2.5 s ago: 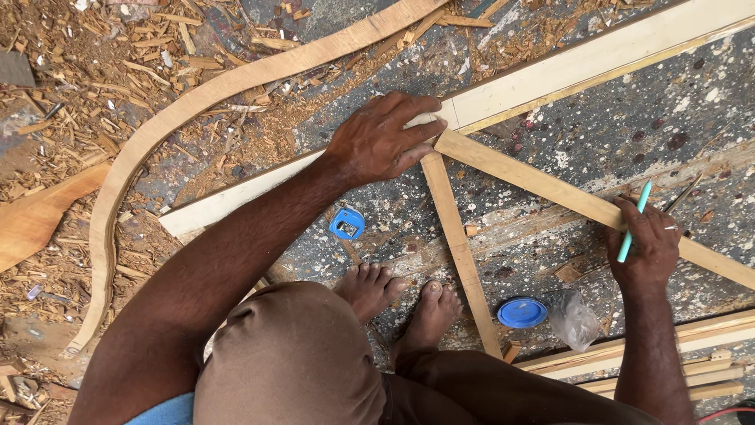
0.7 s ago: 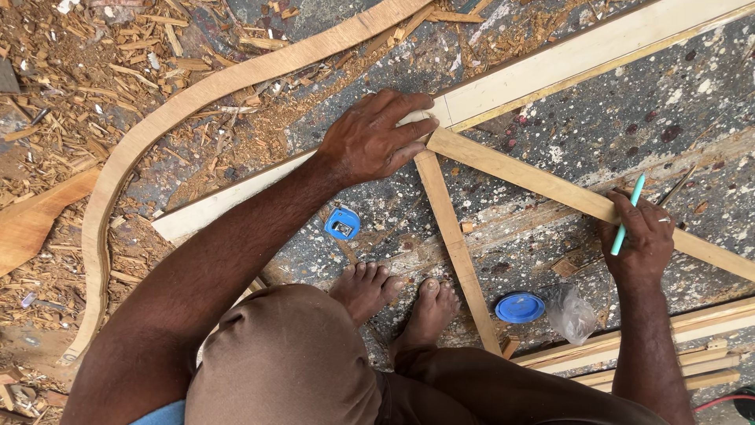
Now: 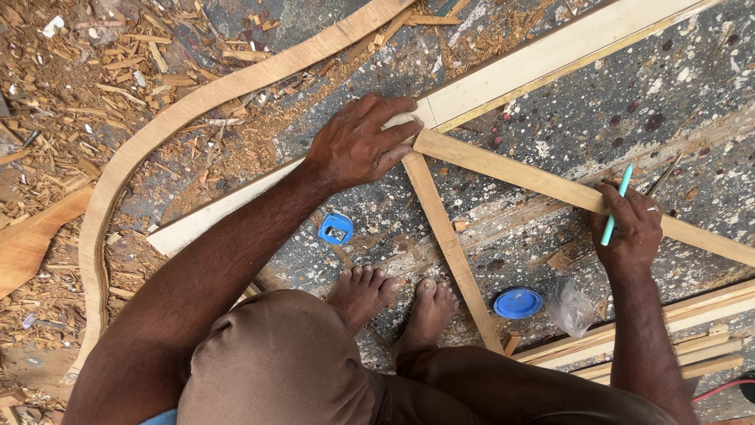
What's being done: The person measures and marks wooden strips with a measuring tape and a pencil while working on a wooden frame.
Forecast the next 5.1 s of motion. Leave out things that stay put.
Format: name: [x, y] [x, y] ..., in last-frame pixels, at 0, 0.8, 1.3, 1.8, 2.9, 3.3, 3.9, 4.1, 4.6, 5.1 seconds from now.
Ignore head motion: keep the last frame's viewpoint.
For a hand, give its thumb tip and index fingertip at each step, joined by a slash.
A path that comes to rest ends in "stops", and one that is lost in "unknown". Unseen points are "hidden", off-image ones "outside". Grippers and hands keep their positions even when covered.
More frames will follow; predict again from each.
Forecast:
long thin wooden strip: [591, 199] [592, 201] [605, 209] [630, 210] [663, 262] [657, 257] [620, 261] [619, 265] [618, 272] [604, 317]
mint green pencil: [617, 205] [618, 203] [617, 199] [617, 193] [570, 181] [570, 196] [548, 213] [549, 216] [550, 222] [452, 268]
blue measuring tape: [336, 229] [336, 229] [336, 229] [336, 229] [340, 255] [339, 254] [337, 247] [333, 241] [341, 238] [403, 284]
left hand: [407, 153]/[415, 123] [407, 152]/[417, 122] [404, 145]/[415, 121] [389, 156]/[395, 130] [355, 262]/[352, 233] [357, 255]/[354, 226] [361, 248]/[358, 218] [351, 249]/[348, 212] [354, 246]/[351, 219] [427, 294]/[429, 258]
right hand: [592, 210]/[598, 192] [592, 211]/[599, 191] [590, 209]/[601, 186] [596, 199]/[603, 175] [543, 197]/[558, 161] [547, 208]/[557, 176] [526, 225]/[535, 196] [522, 228]/[533, 199] [527, 231]/[534, 205] [427, 272]/[424, 255]

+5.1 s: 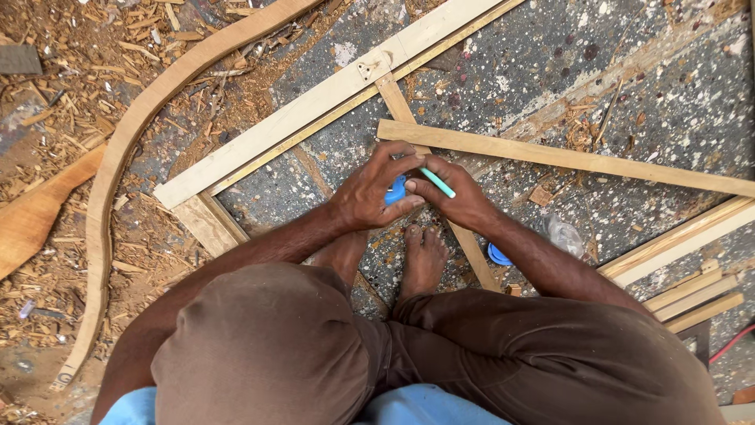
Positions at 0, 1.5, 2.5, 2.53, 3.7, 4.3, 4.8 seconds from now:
mint green pencil: [436, 181] [480, 81] [449, 121] [450, 122] [407, 110] [416, 100] [444, 111]
left hand: [417, 201]/[417, 157] [387, 161]/[389, 162] [388, 152]/[388, 153] stops
right hand: [414, 186]/[409, 174] [455, 83]/[457, 64] [436, 120]/[428, 105] [436, 120]/[428, 105] [396, 115]/[385, 109] [403, 100]/[394, 93] [419, 118]/[419, 105]

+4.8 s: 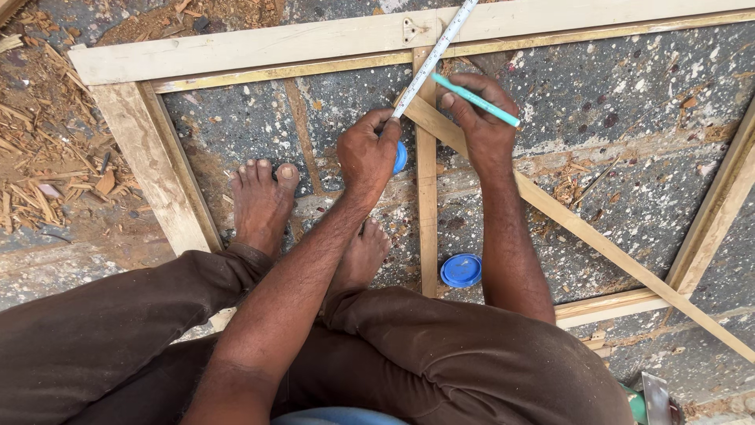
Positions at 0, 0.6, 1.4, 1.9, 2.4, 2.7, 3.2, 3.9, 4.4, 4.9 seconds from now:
mint green pencil: [477, 100] [479, 105] [467, 93] [455, 93] stops
right hand: [448, 96]/[453, 82] [451, 100]/[456, 92] [437, 104]/[432, 95] [426, 105]/[426, 96] [427, 108]/[424, 97] stops

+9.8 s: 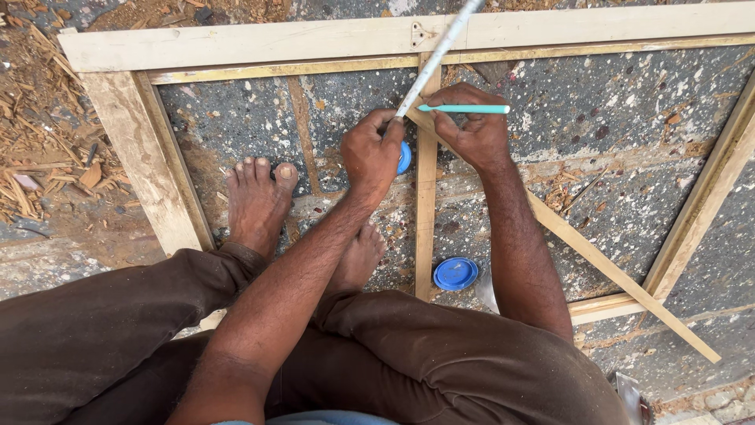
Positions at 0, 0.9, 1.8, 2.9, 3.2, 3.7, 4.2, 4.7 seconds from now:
left hand: [395, 123]/[396, 117] [387, 116]/[391, 110] [389, 117]/[393, 110] [389, 117]/[392, 110] [389, 119]/[393, 113] [390, 115]/[393, 108] [392, 117]/[394, 111] [392, 109]/[396, 102]

